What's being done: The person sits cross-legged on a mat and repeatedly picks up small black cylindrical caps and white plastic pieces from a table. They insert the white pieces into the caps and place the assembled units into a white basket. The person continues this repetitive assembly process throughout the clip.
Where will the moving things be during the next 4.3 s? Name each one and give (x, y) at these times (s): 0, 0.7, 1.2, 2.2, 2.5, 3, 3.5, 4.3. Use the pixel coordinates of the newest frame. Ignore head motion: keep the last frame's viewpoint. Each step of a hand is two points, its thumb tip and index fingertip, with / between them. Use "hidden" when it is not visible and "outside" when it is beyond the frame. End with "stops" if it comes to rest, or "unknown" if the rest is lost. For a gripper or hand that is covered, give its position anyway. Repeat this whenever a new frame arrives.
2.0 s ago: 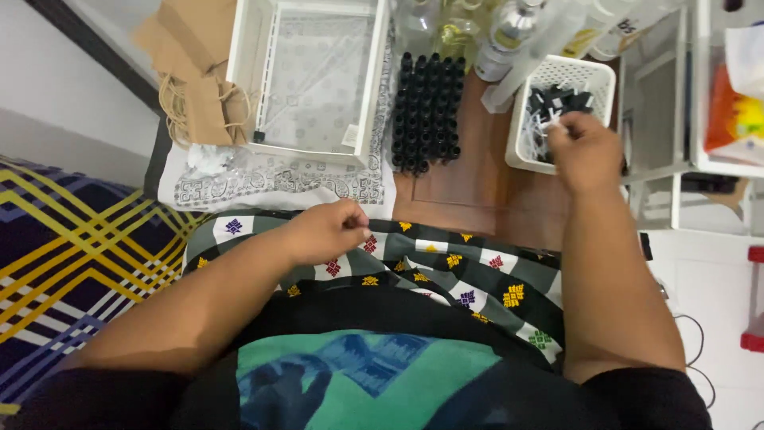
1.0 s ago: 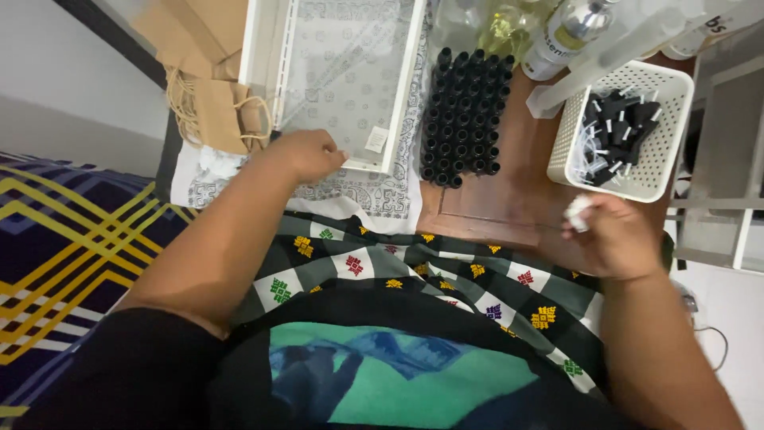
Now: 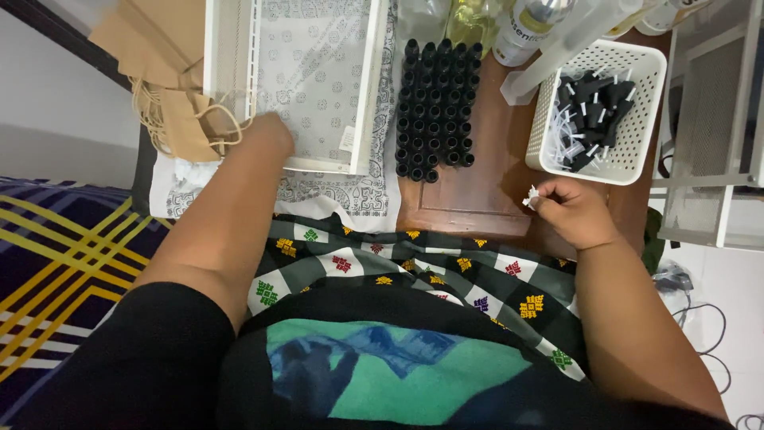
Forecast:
crumpled white tissue: (531, 197) (532, 199) (526, 189) (386, 403) (395, 387) (397, 379) (370, 375) (372, 362)
small clear plastic cap: hidden hidden hidden (376, 361) (379, 385) (392, 341) hidden hidden
small clear plastic cap: hidden hidden hidden (342, 393) (347, 414) (363, 371) hidden hidden
left hand: (278, 145)/(274, 133) (260, 81)/(252, 86) (207, 75)/(196, 77) (364, 364)/(383, 337) (378, 397)/(391, 362) (389, 346)/(397, 327) (369, 338)/(376, 338) (380, 367)/(376, 340)
right hand: (532, 203)/(534, 195) (535, 201)/(536, 201) (521, 192)/(527, 186) (383, 404)/(390, 395) (399, 391)/(408, 381) (390, 387)/(400, 382) (374, 379)/(372, 379) (385, 370)/(385, 366)

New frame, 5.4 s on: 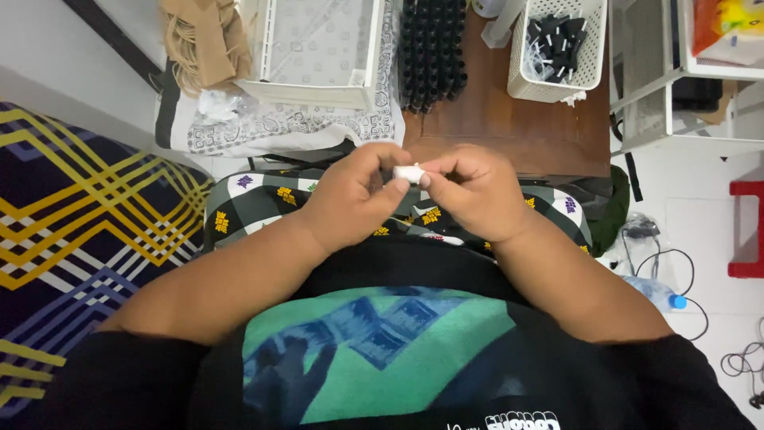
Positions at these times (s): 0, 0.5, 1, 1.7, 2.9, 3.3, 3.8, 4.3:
crumpled white tissue: (408, 173) (404, 178) (403, 173) (399, 181) (451, 175) (491, 147) hidden hidden
small clear plastic cap: hidden hidden hidden hidden (442, 173) (436, 139) (439, 136) hidden
left hand: (404, 179)/(406, 159) (412, 184)/(406, 160) (400, 175)/(404, 165) (403, 182)/(407, 186) (448, 183)/(455, 163) (429, 140)/(439, 138) (424, 135)/(430, 148) (378, 103)/(381, 105)
right hand: (423, 180)/(424, 171) (418, 180)/(418, 173) (413, 177)/(415, 172) (412, 189)/(413, 183) (460, 172)/(457, 174) (499, 145)/(507, 141) (430, 137)/(426, 127) (542, 34)/(563, 26)

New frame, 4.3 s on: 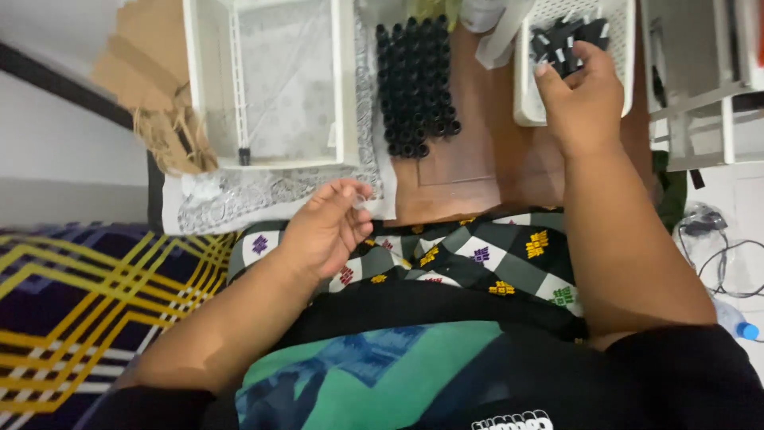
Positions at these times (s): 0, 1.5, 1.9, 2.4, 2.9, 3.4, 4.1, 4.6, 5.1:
crumpled white tissue: hidden (363, 320) (358, 310) (350, 296) (335, 293) (350, 276) (363, 259) (388, 260) (453, 164)
small clear plastic cap: (357, 195) (367, 283) (365, 278) (351, 283) (337, 289) (322, 295) (351, 262) (380, 236) hidden
left hand: (353, 190)/(357, 190) (363, 284)/(375, 269) (363, 275)/(375, 274) (347, 294)/(353, 284) (338, 275)/(351, 270) (335, 302)/(341, 281) (355, 260)/(360, 247) (394, 237)/(389, 221) (401, 213)/(398, 200)
right hand: (546, 68)/(575, 46) (367, 320)/(355, 311) (362, 323)/(356, 304) (358, 301)/(353, 293) (340, 301)/(335, 290) (355, 278)/(361, 274) (372, 262)/(371, 260) (396, 261)/(392, 255) (461, 165)/(464, 168)

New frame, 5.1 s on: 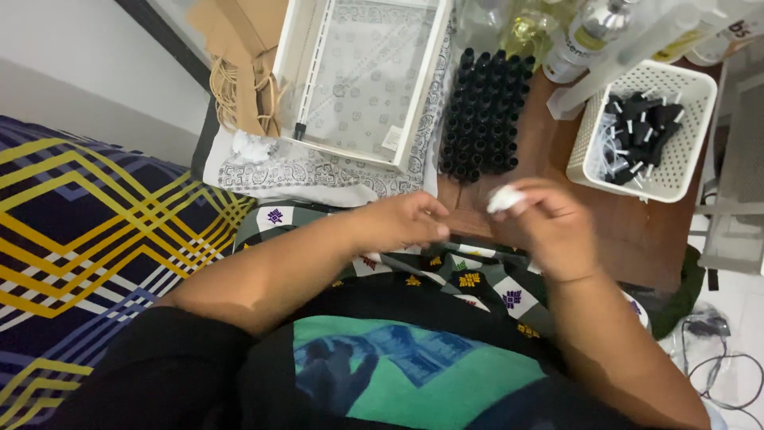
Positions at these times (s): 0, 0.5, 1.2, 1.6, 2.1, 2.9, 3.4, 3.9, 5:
crumpled white tissue: (505, 199) (612, 154) (604, 155) (611, 162) (546, 204) (436, 282) (433, 287) (466, 283) (442, 289)
black spray pump head: (300, 130) hidden hidden hidden (386, 179) (387, 337) hidden hidden hidden
thin translucent dip tube: hidden hidden hidden hidden hidden (464, 253) (463, 267) (438, 300) (461, 275)
left hand: (447, 231)/(443, 218) (328, 101)/(321, 91) (318, 138)/(315, 139) (333, 120)/(324, 104) (402, 139)/(406, 146) (423, 292)/(415, 298) (417, 310)/(409, 307) (407, 323)/(404, 326) (412, 309)/(409, 307)
right hand: (513, 203)/(515, 207) (619, 163)/(626, 154) (609, 163)/(612, 160) (613, 170)/(614, 167) (548, 209)/(562, 212) (421, 291)/(426, 266) (421, 281)/(422, 274) (472, 272)/(473, 265) (449, 281)/(439, 271)

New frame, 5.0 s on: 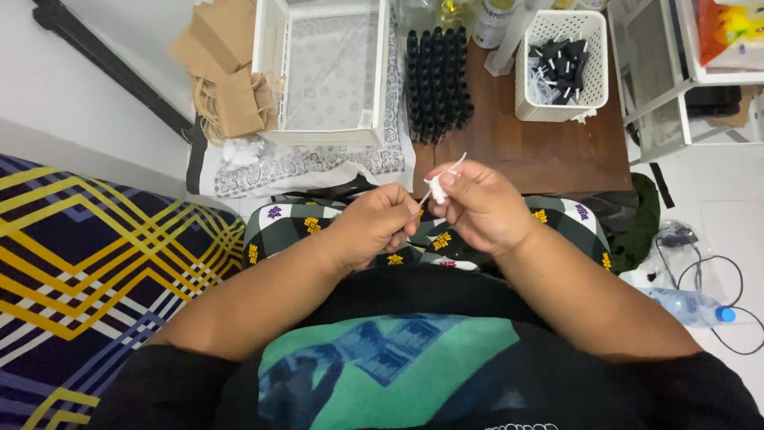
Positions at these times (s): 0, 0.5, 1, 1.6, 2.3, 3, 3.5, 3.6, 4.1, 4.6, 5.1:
crumpled white tissue: (437, 188) (469, 152) (440, 171) hidden hidden (436, 220) (417, 216) (411, 217) (423, 210) (416, 208) (429, 204)
black spray pump head: hidden (394, 217) (402, 176) (410, 133) (428, 184) (371, 200) (357, 216) (367, 222) (383, 211) (377, 196) (387, 206)
thin translucent dip tube: (449, 170) (433, 160) (458, 139) hidden hidden hidden hidden hidden hidden hidden hidden
small clear plastic cap: hidden hidden hidden (411, 148) (415, 175) (422, 217) (384, 223) (395, 226) (412, 215) hidden hidden
left hand: (417, 213)/(414, 214) (411, 191)/(410, 198) (429, 175)/(426, 181) (404, 130)/(409, 122) (425, 180)/(442, 160) (396, 206)/(389, 197) (402, 229)/(369, 209) (417, 237)/(386, 217) (414, 213)/(409, 203) (402, 189)/(407, 189) (419, 196)/(415, 192)
right hand: (440, 176)/(431, 174) (480, 141)/(468, 139) (436, 154)/(432, 159) (559, 83)/(563, 70) (432, 194)/(435, 211) (412, 232)/(404, 204) (422, 232)/(427, 216) (415, 238)/(420, 221) (421, 223)/(423, 206) (423, 218)/(421, 201) (428, 217)/(433, 202)

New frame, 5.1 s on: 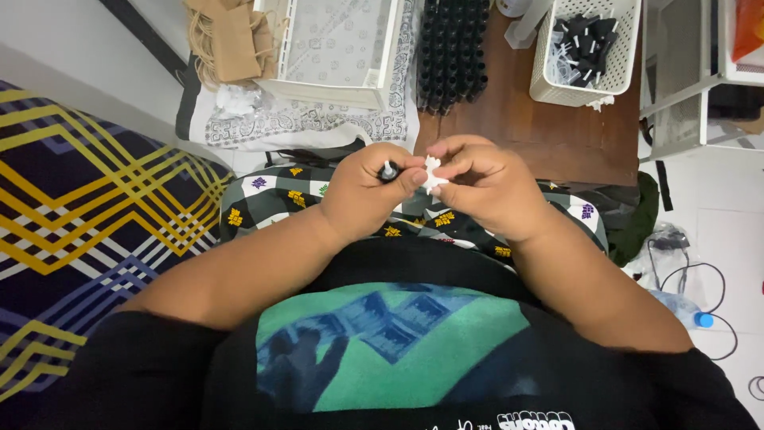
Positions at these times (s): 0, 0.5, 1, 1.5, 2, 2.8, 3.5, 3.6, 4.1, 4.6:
crumpled white tissue: (433, 174) (433, 164) (428, 172) (433, 185) (429, 181) (438, 177) (461, 155) (459, 149) (525, 100) (574, 65)
black spray pump head: (388, 172) (386, 162) (391, 170) (395, 181) (400, 192) (418, 185) (431, 152) (433, 148) (433, 112) (401, 96)
small clear plastic cap: hidden hidden hidden hidden hidden hidden hidden hidden (451, 110) (422, 93)
left hand: (424, 165)/(419, 160) (426, 161)/(421, 148) (411, 170)/(419, 162) (415, 175)/(424, 181) (430, 188)/(431, 169) (445, 185)/(450, 169) (451, 149)/(442, 163) (462, 158)/(453, 159) (456, 117)/(455, 103) (420, 96)/(421, 94)
right hand: (430, 188)/(437, 173) (437, 177)/(439, 166) (445, 178)/(442, 174) (445, 187)/(443, 188) (438, 187)/(438, 177) (447, 181)/(441, 183) (464, 157)/(464, 153) (464, 154)/(464, 154) (535, 105)/(533, 101) (581, 70)/(592, 69)

